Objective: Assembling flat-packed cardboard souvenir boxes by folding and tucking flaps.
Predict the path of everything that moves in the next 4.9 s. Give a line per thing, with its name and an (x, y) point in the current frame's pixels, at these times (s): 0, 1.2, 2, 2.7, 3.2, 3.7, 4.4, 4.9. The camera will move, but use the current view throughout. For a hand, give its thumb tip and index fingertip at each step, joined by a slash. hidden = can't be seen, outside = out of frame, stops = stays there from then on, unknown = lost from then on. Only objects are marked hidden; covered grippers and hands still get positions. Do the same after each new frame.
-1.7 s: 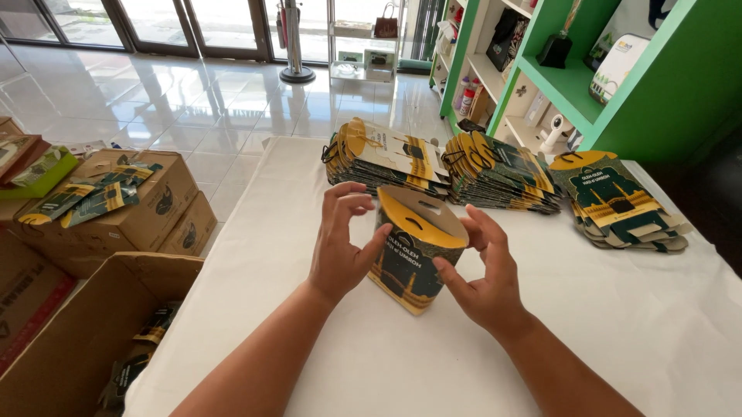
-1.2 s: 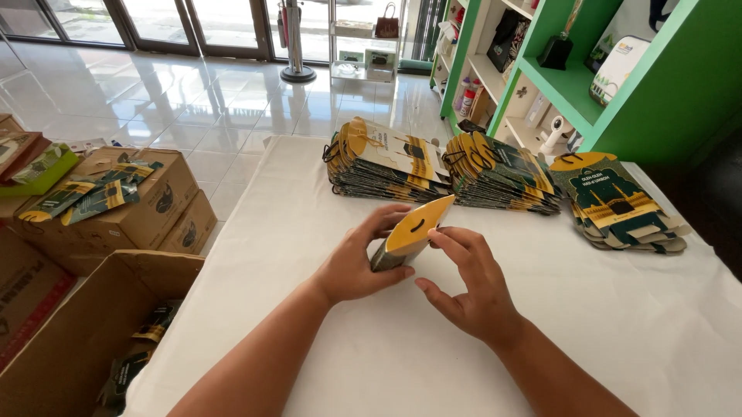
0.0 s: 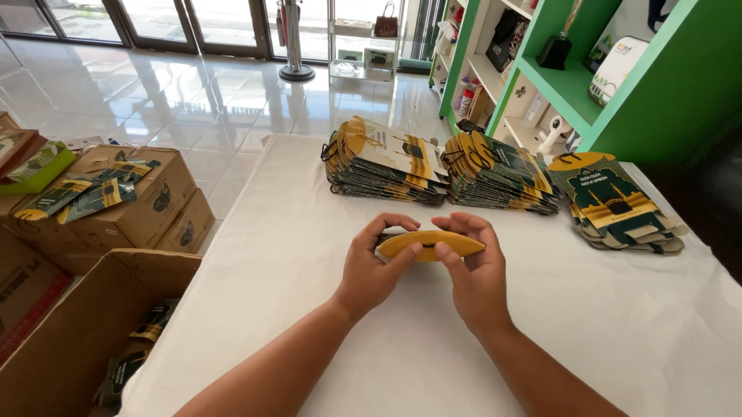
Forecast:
green and gold cardboard souvenir box: (427, 247) (423, 251) (426, 248) (424, 250) (428, 252) (438, 254) (421, 232) (421, 228)
left hand: (420, 246)/(415, 230) (400, 226)/(410, 240) (430, 266)/(425, 226) (428, 267)/(427, 230) (432, 271)/(429, 233) (421, 279)/(433, 236) (401, 232)/(390, 200) (437, 253)/(415, 207)
right hand: (436, 244)/(452, 216) (460, 232)/(432, 234) (464, 227)/(441, 222) (440, 246)/(440, 245) (445, 245)/(442, 251) (463, 251)/(466, 251) (426, 258)/(445, 213) (417, 259)/(437, 236)

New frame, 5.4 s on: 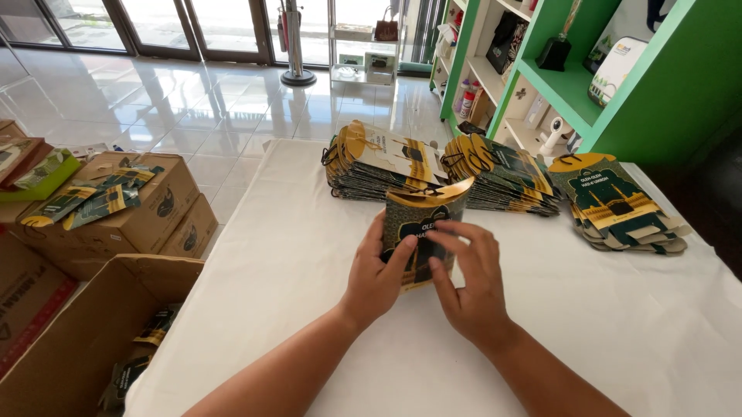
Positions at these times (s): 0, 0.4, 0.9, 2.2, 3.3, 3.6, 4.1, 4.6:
green and gold cardboard souvenir box: (421, 235) (422, 240) (426, 234) (116, 323) hidden hidden hidden hidden
green and gold cardboard souvenir box: (606, 195) (606, 195) (606, 195) (606, 195) (606, 195) (616, 191) outside (439, 168)
left hand: (410, 237)/(407, 209) (394, 221)/(402, 204) (433, 270)/(389, 219) (87, 269)/(72, 269) (410, 267)/(408, 248) (408, 269)/(409, 251) (398, 244)/(400, 234) (363, 211)/(379, 220)
right hand: (433, 258)/(431, 234) (442, 240)/(443, 219) (447, 238)/(437, 235) (435, 248)/(415, 269) (585, 210)/(600, 194) (586, 220)/(605, 214) (731, 216)/(707, 215) (485, 199)/(485, 203)

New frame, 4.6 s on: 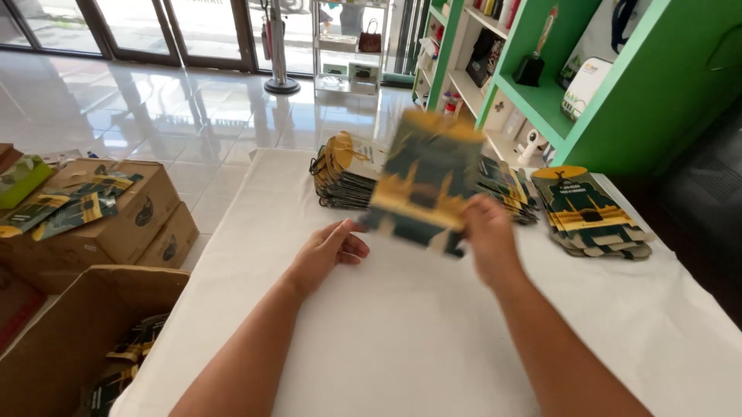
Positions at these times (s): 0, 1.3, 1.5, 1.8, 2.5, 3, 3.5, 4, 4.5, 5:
green and gold cardboard souvenir box: (424, 181) (391, 223) (393, 224) (391, 233) (391, 232) (396, 233) (404, 235) (402, 239) (404, 246) (403, 246)
left hand: (349, 220)/(365, 228) (370, 230)/(368, 223) (372, 233)/(370, 222) (393, 251)/(371, 205) (407, 272)/(369, 199) (405, 258)/(375, 210) (403, 259)/(369, 193) (385, 239)/(386, 222) (387, 242)/(388, 232) (375, 234)/(380, 231)
right hand: (466, 208)/(466, 212) (419, 235)/(415, 251) (419, 240)/(412, 239) (416, 243)/(410, 220) (405, 261)/(396, 220) (415, 250)/(448, 210) (422, 243)/(430, 223) (415, 246)/(425, 223) (426, 246)/(412, 226) (442, 234)/(434, 224)

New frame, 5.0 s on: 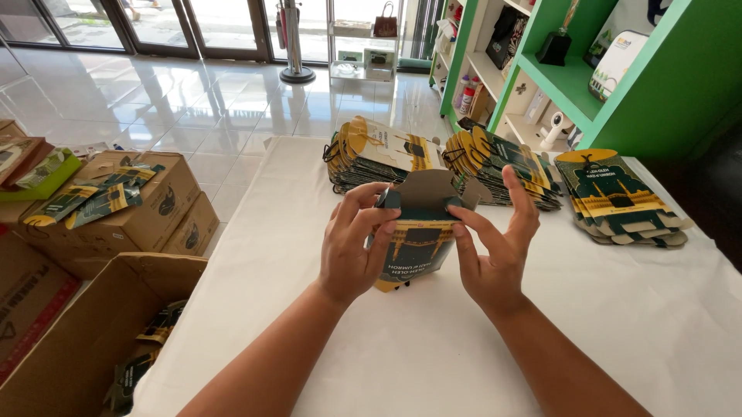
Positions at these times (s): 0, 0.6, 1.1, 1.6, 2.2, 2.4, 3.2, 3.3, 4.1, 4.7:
green and gold cardboard souvenir box: (417, 235) (414, 233) (415, 234) (417, 234) (422, 233) (420, 233) (421, 234) (420, 234) (429, 222) (426, 233)
left hand: (389, 222)/(395, 219) (380, 213)/(385, 204) (428, 254)/(424, 217) (421, 248)/(421, 219) (418, 248)/(425, 233) (416, 248)/(423, 233) (417, 251)/(426, 230) (413, 248)/(411, 205) (425, 245)/(417, 206) (432, 267)/(439, 239)
right hand: (459, 222)/(451, 211) (462, 235)/(455, 206) (435, 251)/(452, 219) (432, 247)/(447, 221) (439, 243)/(445, 232) (436, 243)/(424, 233) (431, 258)/(445, 234) (419, 262)/(448, 234) (472, 218)/(466, 190) (444, 253)/(433, 225)

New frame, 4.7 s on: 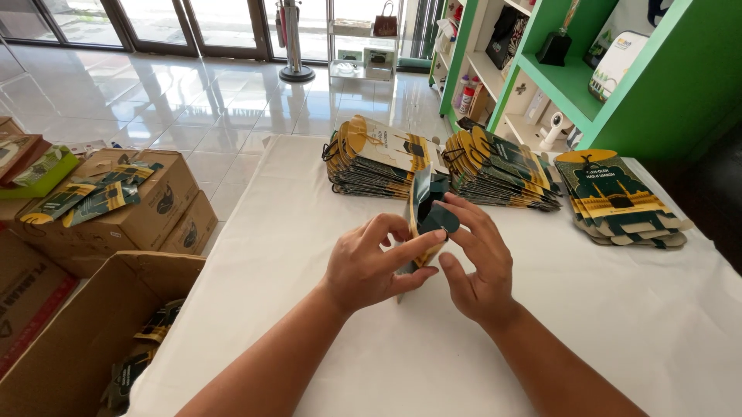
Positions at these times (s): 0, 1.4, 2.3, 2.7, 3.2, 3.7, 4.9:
left hand: (430, 266)/(437, 238) (410, 253)/(415, 246) (416, 238)/(393, 212) (411, 236)/(399, 216) (421, 255)/(397, 243) (418, 257)/(392, 247) (409, 246)/(422, 223)
right hand: (442, 252)/(432, 224) (437, 251)/(413, 232) (457, 264)/(457, 219) (453, 227)/(450, 221) (428, 235)/(432, 236) (427, 243)/(436, 249) (425, 245)/(420, 224)

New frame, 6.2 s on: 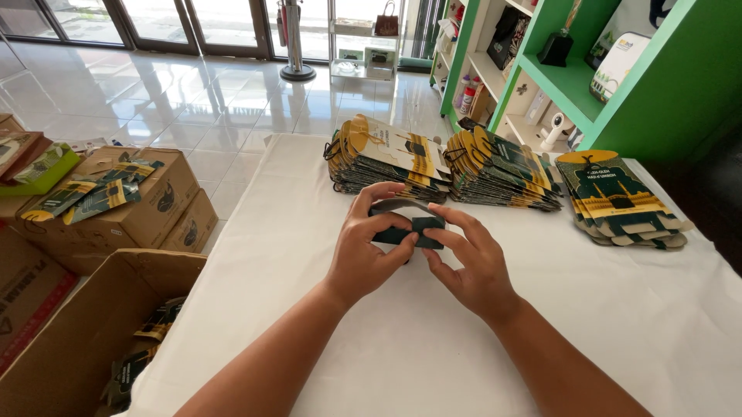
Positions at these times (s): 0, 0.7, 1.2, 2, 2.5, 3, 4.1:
green and gold cardboard souvenir box: (407, 227) (420, 213) (420, 230) (415, 215) (420, 221) (425, 228) (426, 233)
left hand: (417, 235)/(412, 231) (403, 225)/(388, 193) (442, 281)/(435, 217) (430, 257)/(411, 215) (434, 264)/(417, 227) (425, 265)/(419, 239) (423, 266)/(428, 245)
right hand: (424, 249)/(425, 233) (447, 229)/(465, 192) (446, 260)/(439, 219) (440, 236)/(442, 194) (445, 240)/(448, 193) (447, 226)/(468, 211) (446, 228)/(458, 208)

